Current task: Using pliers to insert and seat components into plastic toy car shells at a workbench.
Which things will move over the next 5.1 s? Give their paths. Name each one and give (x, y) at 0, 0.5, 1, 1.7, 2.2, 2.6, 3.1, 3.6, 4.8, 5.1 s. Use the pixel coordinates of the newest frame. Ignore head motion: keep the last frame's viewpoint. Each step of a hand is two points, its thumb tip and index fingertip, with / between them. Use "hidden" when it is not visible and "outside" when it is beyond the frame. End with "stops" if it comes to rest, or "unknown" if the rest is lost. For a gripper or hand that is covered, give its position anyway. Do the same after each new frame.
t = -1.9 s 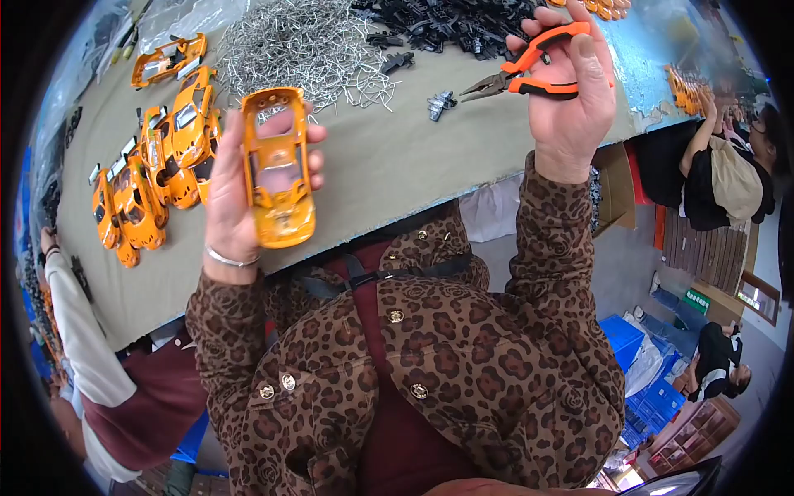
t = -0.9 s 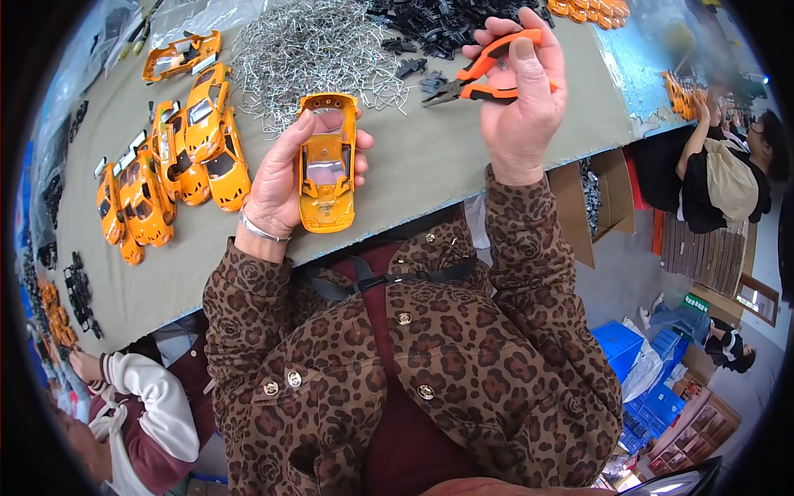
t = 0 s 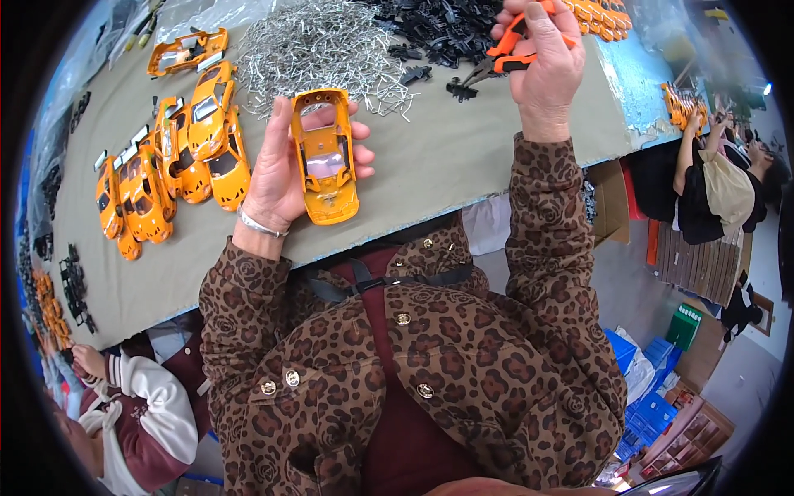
orange-handled pliers: (504, 56) (415, 117) (342, 140) (352, 124) (360, 210) (374, 210) (472, 130) (538, 68) (463, 57) (522, 63)
orange toy car shell: (325, 156) (341, 158) (337, 155) (334, 157) (339, 158) (343, 155) (201, 16) (200, 25) stops
orange toy car shell: (211, 110) (211, 110) (211, 110) (211, 110) (211, 110) (211, 110) (211, 110) (217, 104) (188, 114) (251, 136)
small black plastic part: (462, 89) (321, 165) (315, 170) (328, 175) (325, 185) (320, 193) hidden hidden hidden hidden
small black plastic part: hidden hidden hidden hidden hidden hidden hidden (415, 76) (424, 78) (456, 82)
left hand: (278, 98)/(356, 105) (293, 92)/(365, 99) (297, 88)/(363, 91) (292, 97)/(355, 89) (302, 92)/(362, 93) (311, 86)/(359, 88) (165, 2)/(171, 2) (234, 96)/(203, 95) (184, 124)/(186, 92) (195, 113)/(270, 93)
right hand: (538, 8)/outside (538, 71)/(516, 8) (371, 78)/(360, 11) (357, 54)/(335, 13) (405, 219)/(417, 144) (449, 246)/(461, 116) (556, 152)/(552, 67) (604, 66)/(606, 31) (561, 71)/outside (584, 34)/outside

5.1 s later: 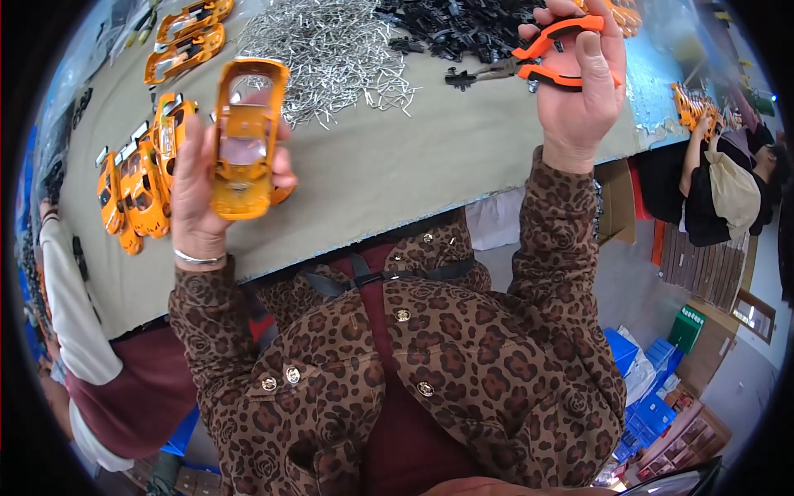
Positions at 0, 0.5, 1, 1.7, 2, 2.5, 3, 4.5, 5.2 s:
orange-handled pliers: (531, 63) (501, 42) (396, 113) (319, 141) (309, 139) (327, 162) (334, 200) (439, 149) (522, 17)
orange toy car shell: (247, 139) (296, 162) (322, 153) (320, 153) (319, 150) (318, 147) (330, 145) (166, 48) (150, 54)
orange toy car shell: (170, 134) (170, 134) (170, 134) (170, 134) (170, 134) (170, 134) (170, 134) (170, 134) (145, 136)
small black plastic part: (460, 79) (447, 75) (320, 147) (316, 159) (317, 162) (319, 160) (324, 161) hidden hidden
left hand: (189, 116)/(266, 91) (244, 85)/(335, 100) (279, 74)/(357, 87) (287, 76)/(350, 84) (286, 77)/(348, 76) (283, 76)/(344, 77) (305, 77)/(362, 87) (116, 35)/(111, 34) (151, 125)/(130, 127)
right hand: (598, 36)/outside outside (559, 89)/outside (332, 71)/outside (329, 53)/outside (353, 121)/(357, 34) (355, 212)/(375, 122) (555, 186)/(552, 90) (582, 14)/outside

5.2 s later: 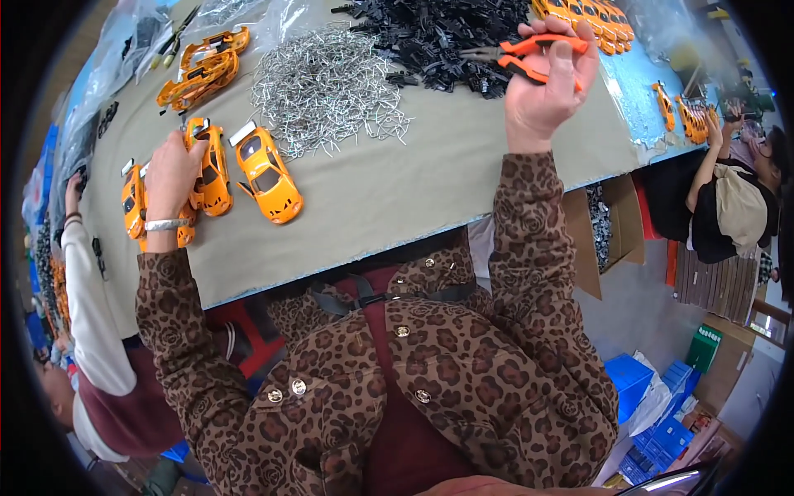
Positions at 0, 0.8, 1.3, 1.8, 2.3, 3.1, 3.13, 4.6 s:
orange-handled pliers: (514, 56) (509, 84) (498, 83) (492, 75) (428, 117) (337, 153) (339, 151) (354, 200)
orange toy car shell: (196, 151) (177, 164) (344, 156) (343, 160) (348, 163) (342, 170) stops
small black plastic part: hidden (446, 100) (446, 100) (450, 101) (334, 150) (328, 176) (328, 177) (324, 186)
left hand: (200, 143)/(179, 142) (141, 161)/(168, 130) (299, 108)/(366, 118) (302, 109)/(372, 122) (319, 103)/(382, 115) (321, 113)/(363, 109) (322, 114)/(363, 109) (318, 98)/(373, 110)
right hand: (561, 46)/(576, 24) (566, 65)/(563, 33) (560, 57)/(564, 46) (550, 39)/(551, 34) (529, 74)/(517, 16) (341, 130)/(348, 50) (343, 125)/(350, 48) (386, 241)/(415, 155)

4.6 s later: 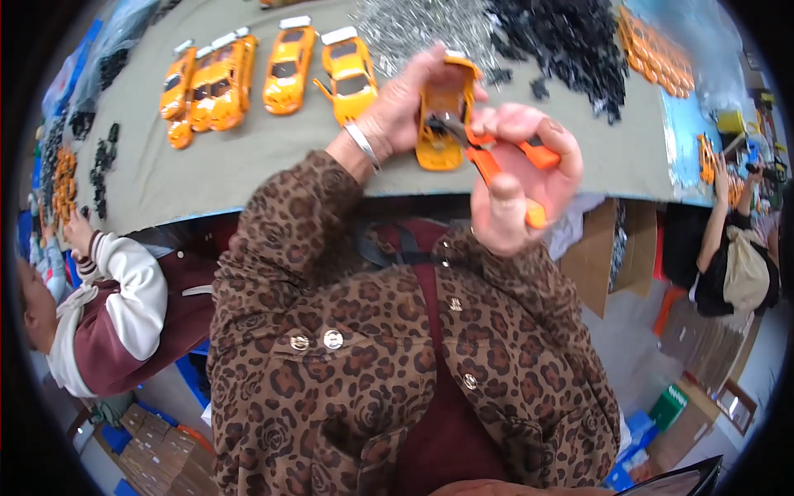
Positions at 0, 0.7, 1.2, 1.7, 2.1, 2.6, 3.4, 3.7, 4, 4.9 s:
orange-handled pliers: (484, 145) (577, 140) (603, 102) (589, 92) (571, 93) (584, 94) (519, 105) (501, 102) (494, 101) (481, 123)
orange toy car shell: (445, 112) outside stops
orange toy car shell: (288, 68) (288, 68) (292, 74) (296, 60) (430, 120) (436, 117) (444, 121) (445, 121) (444, 119) (435, 114)
small black plastic part: (499, 77) (499, 77) (499, 77) (499, 77) (518, 93) (529, 99) (444, 119) (440, 121) (444, 127) (429, 123)
left hand: (437, 43)/(481, 76) outside (292, 65)/(280, 30) (264, 52)/(284, 27) (403, 54)/(468, 90) (400, 48)/(465, 83) (430, 53)/(476, 80) (429, 58)/(470, 74) stops
right hand: (506, 195)/(553, 128) (637, 177)/(648, 114) (661, 109)/(668, 78) (655, 94)/(655, 57) (625, 82)/(625, 46) (634, 84)/(637, 55) (608, 104)/(605, 48) (576, 100)/(569, 34) (545, 67)/(530, 15) (533, 160)/(551, 95)

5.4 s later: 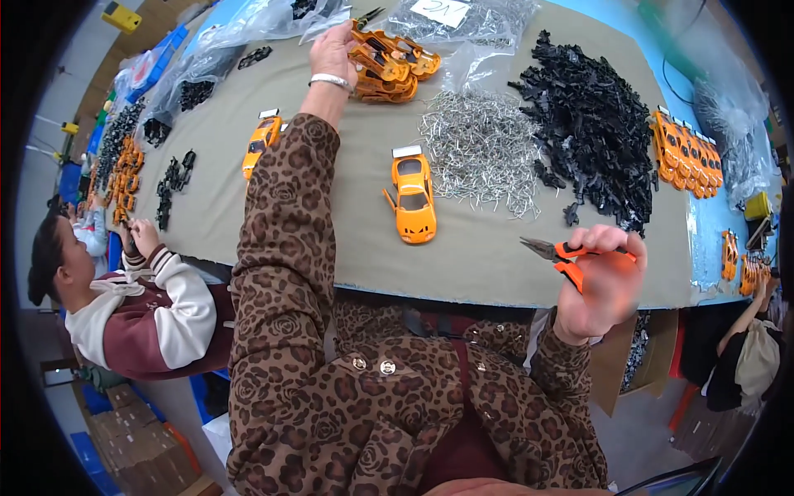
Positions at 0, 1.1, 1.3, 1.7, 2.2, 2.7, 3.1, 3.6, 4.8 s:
orange-handled pliers: (568, 258) (620, 226) (617, 229) (605, 235) (609, 231) (607, 230) (588, 222) (530, 224) (504, 207)
orange toy car shell: (376, 60) (396, 70) stops
orange toy car shell: (412, 196) (400, 201) (434, 207) (448, 211) (450, 214) (455, 217) (459, 218) (471, 217) (475, 218)
small black plastic part: (572, 213) (578, 218) (564, 227) (554, 232) (556, 223) (560, 227) (544, 228) (470, 224) (470, 229)
left hand: (341, 20)/(346, 23) (389, 199)/(419, 163) (420, 173)/(464, 180) (436, 155)/(483, 191) (437, 156)/(485, 190) (440, 157)/(491, 193) (442, 158)/(496, 194) (456, 154)/(500, 180) (464, 165)/(505, 178)
right hand: (622, 300)/(635, 233) (668, 232)/(671, 214) (670, 238)/(666, 217) (664, 235)/(662, 200) (662, 237)/(670, 209) (660, 219)/(659, 208) (637, 200)/(640, 179) (603, 227)/(611, 174) (541, 156)/(539, 122)

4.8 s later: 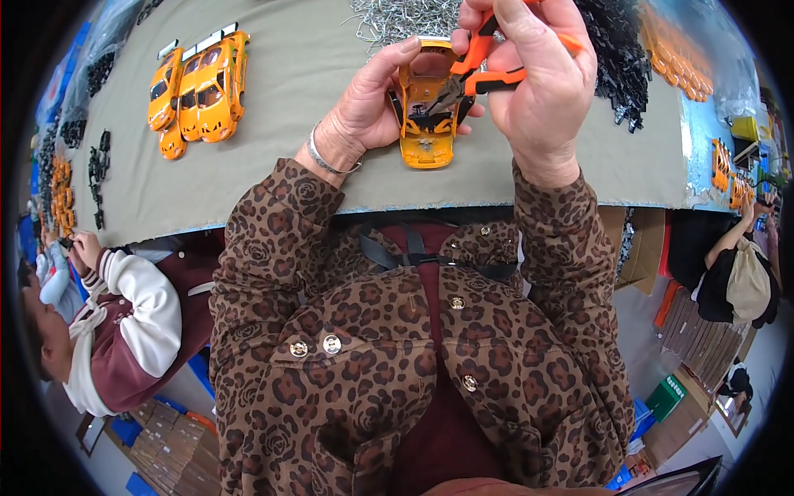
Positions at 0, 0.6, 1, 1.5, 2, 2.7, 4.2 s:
orange-handled pliers: (474, 74) (476, 84) (473, 117) (610, 174) (625, 163) (604, 58) (581, 100)
orange toy car shell: (428, 105) (427, 113) (425, 104) outside outside outside hidden
orange toy car shell: (211, 89) (211, 89) (211, 89) (211, 89) (211, 89) (220, 91) (456, 133)
left hand: (403, 35)/(463, 49) (404, 42)/(461, 55) (406, 37)/(459, 51) outside outside (213, 59)/(221, 34) (465, 68)/(501, 101)
right hand: outside (530, 18)/outside (544, 113)/(567, 39) (661, 266)/(702, 172) (681, 201)/(692, 139) (661, 55)/(665, 31) (655, 100)/(646, 54)

